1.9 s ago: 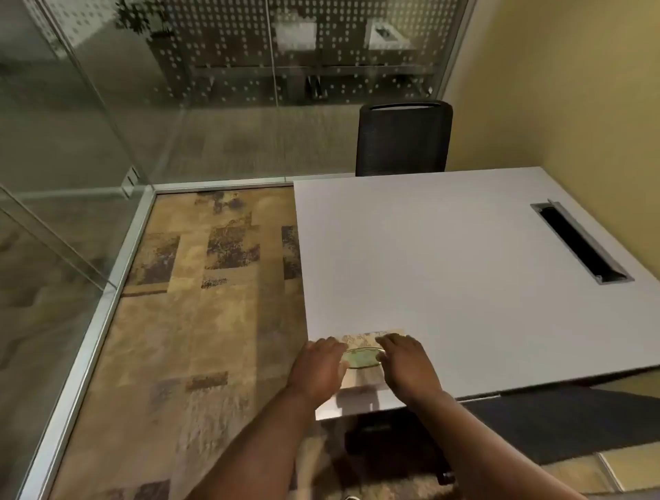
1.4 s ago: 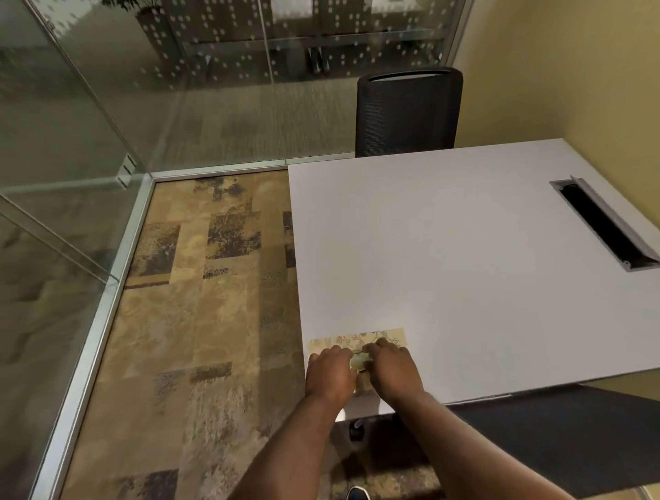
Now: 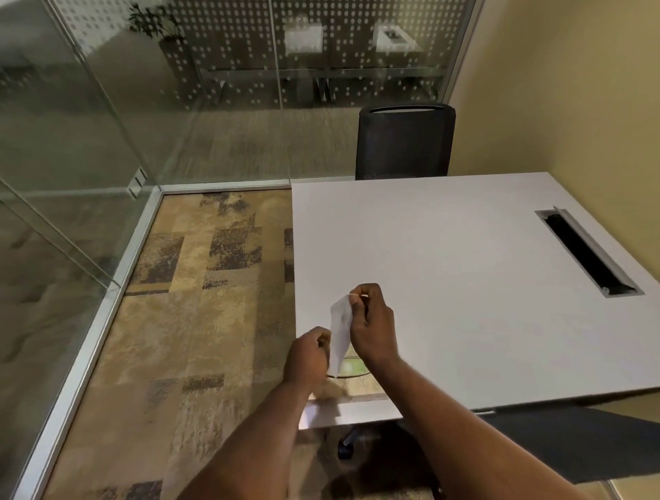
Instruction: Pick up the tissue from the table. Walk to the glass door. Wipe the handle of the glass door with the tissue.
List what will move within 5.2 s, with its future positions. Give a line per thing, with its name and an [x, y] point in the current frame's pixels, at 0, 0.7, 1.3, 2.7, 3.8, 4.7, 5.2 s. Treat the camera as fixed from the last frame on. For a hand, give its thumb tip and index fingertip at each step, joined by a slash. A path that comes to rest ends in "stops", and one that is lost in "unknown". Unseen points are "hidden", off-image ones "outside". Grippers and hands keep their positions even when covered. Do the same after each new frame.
white tissue: [340, 332] [213, 301] outside hidden outside outside outside
left hand: [329, 343]/[334, 341] [183, 291]/[192, 303] outside unknown
right hand: [358, 298]/[354, 298] [230, 256]/[227, 258] outside unknown

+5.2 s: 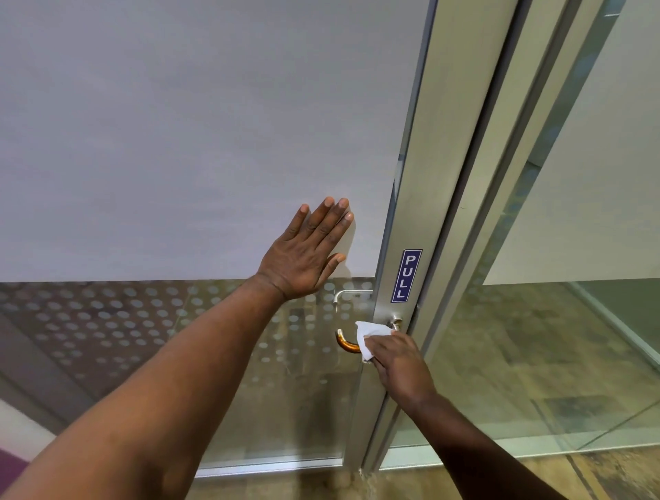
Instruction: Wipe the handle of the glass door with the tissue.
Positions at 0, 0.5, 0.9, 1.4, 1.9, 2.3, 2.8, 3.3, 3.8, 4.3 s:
white tissue: [370, 337] [373, 336] [348, 334] [340, 321] [377, 333] [380, 335] [370, 327] [365, 341] [369, 341] [385, 329]
left hand: [341, 251]/[346, 208] [341, 250]/[345, 208] [342, 249]/[345, 208] [337, 250]/[342, 209] [365, 327]/[378, 304] [362, 326]/[365, 322] [358, 318]/[361, 313] [357, 320]/[366, 313] [363, 321]/[367, 307] [351, 250]/[360, 231]
right hand: [372, 368]/[364, 349] [380, 366]/[371, 344] [342, 358]/[344, 347] [337, 325]/[339, 319] [363, 331]/[371, 323] [388, 348]/[390, 324] [377, 348]/[367, 333] [370, 341]/[375, 320] [374, 335]/[377, 314] [390, 338]/[396, 336]

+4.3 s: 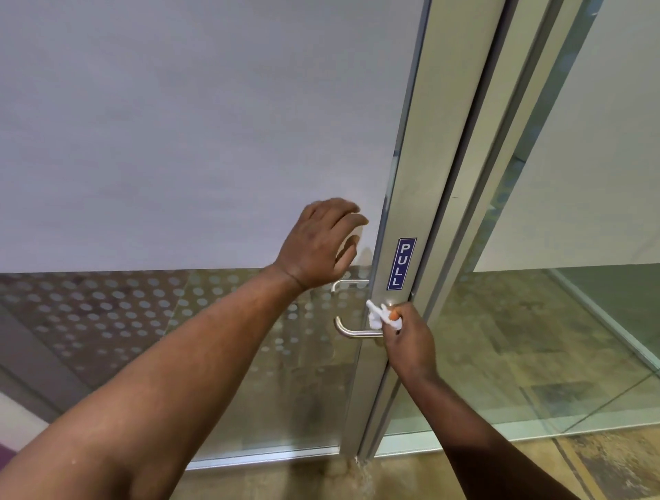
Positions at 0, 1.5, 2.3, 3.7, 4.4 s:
white tissue: [382, 314] [368, 336] [388, 310] [393, 319] [383, 345]
left hand: [350, 238]/[358, 219] [346, 220]/[354, 197] [348, 220]/[356, 196] [348, 220]/[355, 196] [348, 233]/[356, 208]
right hand: [386, 322]/[393, 321] [382, 351]/[374, 343] [399, 314]/[397, 312] [391, 330]/[384, 322] [390, 356]/[384, 343]

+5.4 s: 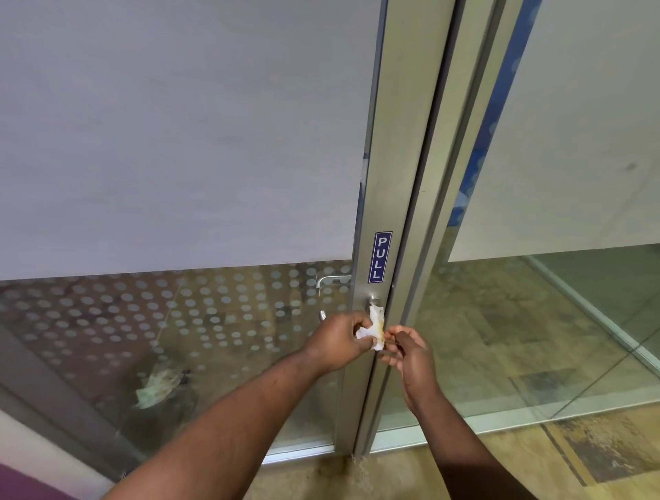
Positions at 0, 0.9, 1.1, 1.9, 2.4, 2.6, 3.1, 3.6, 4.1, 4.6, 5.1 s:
white tissue: [373, 330] [369, 323] [389, 315] [376, 303] [381, 311] [380, 313] [365, 318] [380, 304] [366, 302] [355, 318] [320, 313]
left hand: [374, 340]/[372, 330] [357, 318]/[363, 299] [348, 276]/[356, 258] [327, 208]/[336, 179] stops
right hand: [394, 333]/[387, 332] [370, 334]/[372, 326] [387, 326]/[392, 318] [383, 308]/[381, 305] [387, 312]/[383, 310] [381, 318]/[375, 313] [368, 329]/[365, 321] [382, 309]/[384, 303] [367, 313]/[363, 306] [359, 333]/[353, 318] [317, 321]/[319, 309]

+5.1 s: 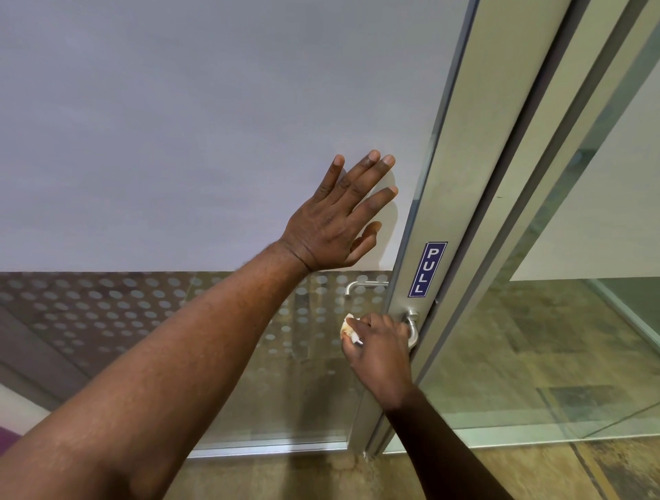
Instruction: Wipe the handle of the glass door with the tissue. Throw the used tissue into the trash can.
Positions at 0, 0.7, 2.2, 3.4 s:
white tissue: [350, 328] [402, 353] [123, 450] outside
left hand: [371, 214]/[388, 176] [374, 220]/[386, 181] [101, 476]/[105, 454] outside
right hand: [346, 338]/[348, 323] [405, 366]/[396, 356] [141, 445]/[120, 438] outside

